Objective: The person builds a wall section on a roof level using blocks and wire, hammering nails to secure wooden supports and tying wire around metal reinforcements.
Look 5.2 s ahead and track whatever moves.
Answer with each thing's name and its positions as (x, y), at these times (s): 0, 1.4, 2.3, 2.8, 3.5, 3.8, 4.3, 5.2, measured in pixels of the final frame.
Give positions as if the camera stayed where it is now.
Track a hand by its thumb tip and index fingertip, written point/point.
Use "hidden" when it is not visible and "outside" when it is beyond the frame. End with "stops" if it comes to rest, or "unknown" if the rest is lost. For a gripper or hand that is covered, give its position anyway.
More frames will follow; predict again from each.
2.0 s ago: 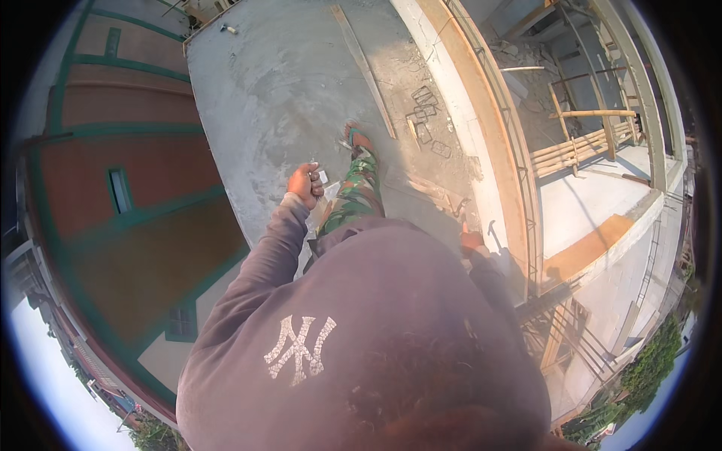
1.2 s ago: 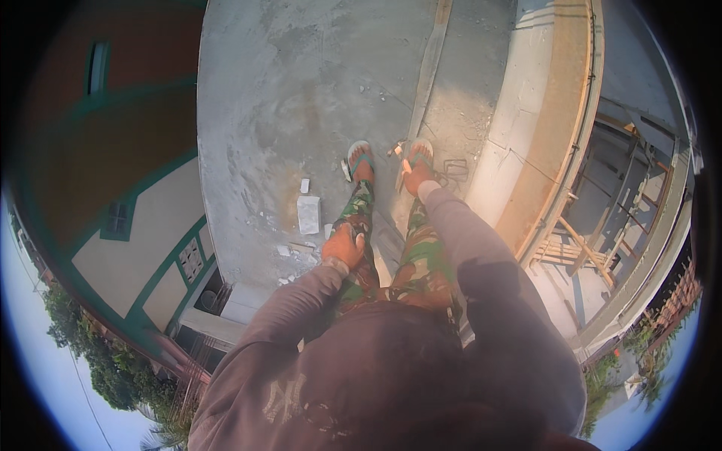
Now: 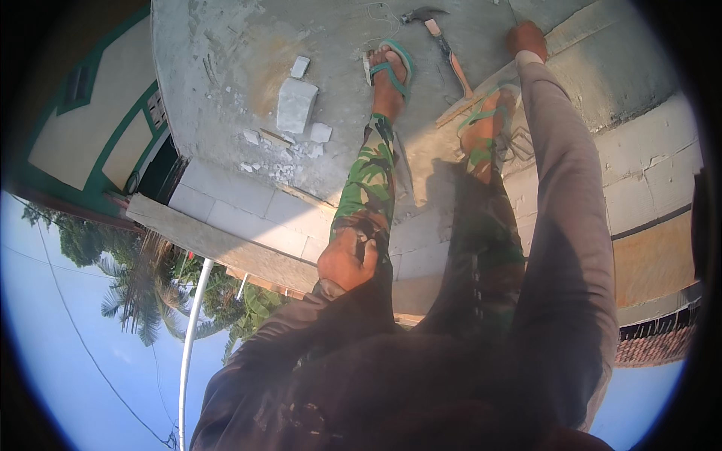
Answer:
thin tie wire strands: (513, 16) hidden hidden hidden hidden hidden hidden (66, 400)
small metal pliers: hidden hidden outside hidden hidden hidden outside (89, 414)
left hand: (371, 243)/(358, 240) (126, 440)/(117, 411) outside unknown
right hand: (515, 28)/(522, 30) (503, 436)/(506, 434) unknown

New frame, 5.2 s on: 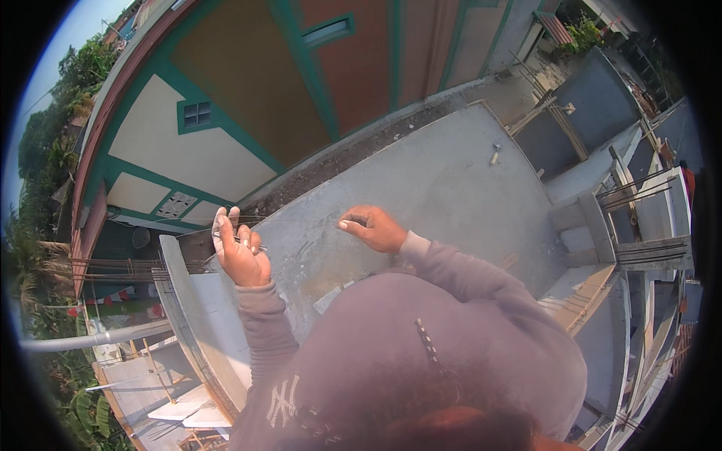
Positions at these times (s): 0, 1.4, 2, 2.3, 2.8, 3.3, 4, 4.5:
thin tie wire strands: (265, 218) (332, 75) (319, 77) (318, 77) (324, 67) (321, 82) (352, 90) (344, 77)
small metal pliers: (239, 241) (332, 98) (327, 98) (325, 99) (329, 99) (332, 103) (346, 112) (345, 106)
left hand: (219, 218)/(224, 207) (338, 83)/(344, 83) (331, 73)/(340, 75) (329, 71)/(338, 72) (331, 68)/(340, 67) (334, 73)/(344, 74) (351, 84)/(362, 90) (349, 76)/(359, 80)
right hand: (341, 228)/(339, 228) (384, 166)/(383, 169) (368, 170)/(367, 169) (386, 167)/(387, 165) (380, 181)/(383, 182) (382, 158)/(385, 155) (387, 151)/(384, 153) (387, 153)/(386, 159)

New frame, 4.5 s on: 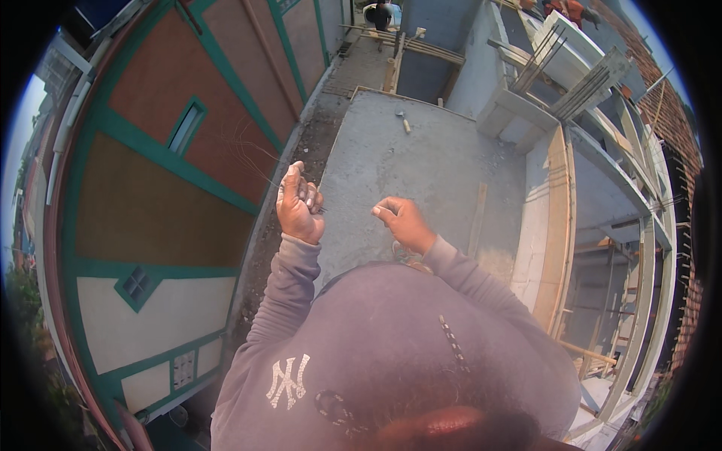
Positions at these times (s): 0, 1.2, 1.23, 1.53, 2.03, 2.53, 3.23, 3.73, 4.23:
thin tie wire strands: (282, 171) (351, 143) (352, 143) (367, 134) (362, 154) (367, 155) (399, 162) (390, 170) (383, 175)
small metal pliers: (309, 201) (381, 167) (381, 167) (395, 173) (388, 176) (399, 179) (405, 184) (395, 184) (390, 186)
left hand: (290, 168)/(301, 165) (367, 136)/(374, 134) (366, 135)/(374, 134) (383, 140)/(389, 139) (375, 144)/(378, 146) (387, 146)/(389, 146) (397, 155)/(399, 157) (367, 160)/(381, 162) (360, 162)/(372, 167)
right hand: (374, 213)/(374, 217) (420, 169)/(415, 181) (422, 170)/(416, 182) (417, 174)/(416, 184) (420, 180)/(408, 179) (417, 164)/(410, 171) (422, 155)/(417, 161) (413, 162)/(411, 168) (407, 166)/(405, 172)

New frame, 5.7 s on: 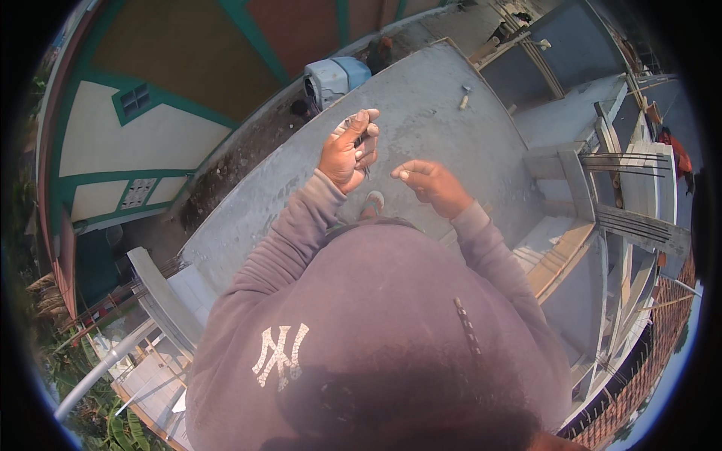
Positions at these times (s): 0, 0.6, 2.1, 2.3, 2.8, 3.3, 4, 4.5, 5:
thin tie wire strands: (367, 141) (339, 167) (271, 213) (280, 302) hidden hidden hidden hidden hidden
small metal pliers: (362, 158) (326, 183) (274, 236) (285, 310) (313, 340) (316, 353) (402, 359) (398, 353) (383, 348)
left hand: (359, 114)/(374, 116) (315, 153)/(324, 152) (267, 233)/(272, 233) (278, 300)/(285, 299) (299, 334)/(304, 331) (300, 349)/(298, 342) (389, 353)/(392, 346) (384, 351)/(389, 347) (371, 346)/(379, 339)
right hand: (407, 171)/(398, 175) (373, 178)/(373, 183) (269, 176)/(264, 187) (252, 116)/(245, 122) (266, 167)/(257, 177) (326, 233)/(308, 245) (291, 304)/(295, 309) (342, 325)/(340, 324) (352, 316)/(348, 316)

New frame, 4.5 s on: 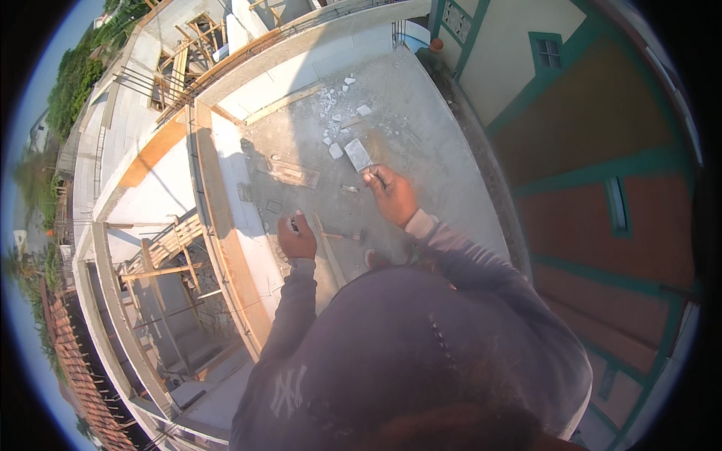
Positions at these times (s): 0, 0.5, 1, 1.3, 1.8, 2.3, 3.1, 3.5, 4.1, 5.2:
thin tie wire strands: hidden hidden hidden hidden hidden hidden (488, 172) (569, 178) (583, 202) (579, 239)
small metal pliers: (294, 225) (316, 211) (285, 236) (305, 220) (314, 232) (355, 223) (454, 169) (544, 186) (565, 185) (545, 204)
left hand: (303, 212)/(302, 217) (327, 200)/(327, 210) (300, 227)/(301, 231) (314, 208)/(316, 209) (329, 220)/(324, 227) (370, 220)/(361, 215) (468, 156)/(469, 157) (559, 183)/(553, 184) (576, 199)/(567, 198) (554, 217)/(548, 215)
right hand: (368, 177)/(365, 176) (364, 190)/(363, 186) (411, 182)/(406, 177) (414, 175)/(411, 175) (456, 162)/(458, 167) (449, 173)/(447, 171) (509, 201)/(509, 199) (556, 198)/(558, 197) (577, 216)/(577, 219) (594, 266)/(589, 263)

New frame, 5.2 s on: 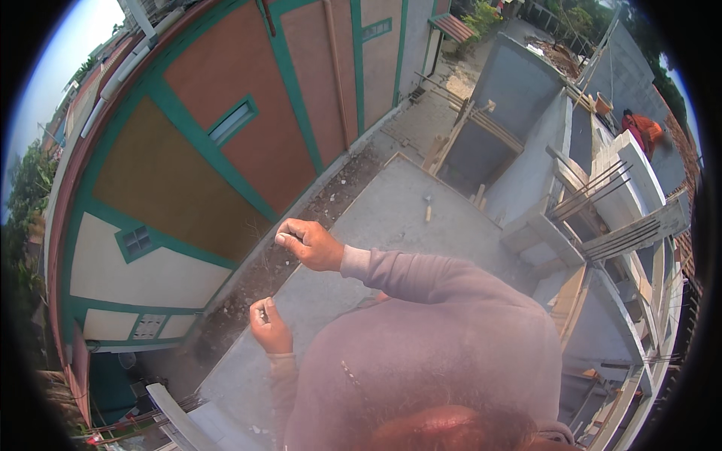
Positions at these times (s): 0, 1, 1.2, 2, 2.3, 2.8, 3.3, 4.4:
thin tie wire strands: (269, 265) (261, 255) (260, 249) (249, 266) (265, 257) (257, 388) hidden hidden
left hand: (268, 301)/(269, 302) (269, 295)/(275, 299) (275, 292)/(280, 296) (275, 291)/(274, 288) (284, 303)/(281, 301) (263, 388)/(262, 386) (323, 432)/(323, 430) outside
right hand: (280, 240)/(281, 242) (281, 286)/(274, 283) (276, 283)/(275, 281) (273, 292)/(267, 287) (268, 247)/(266, 244) (321, 196)/(321, 195) (277, 315)/(278, 315) (268, 445)/(269, 447)

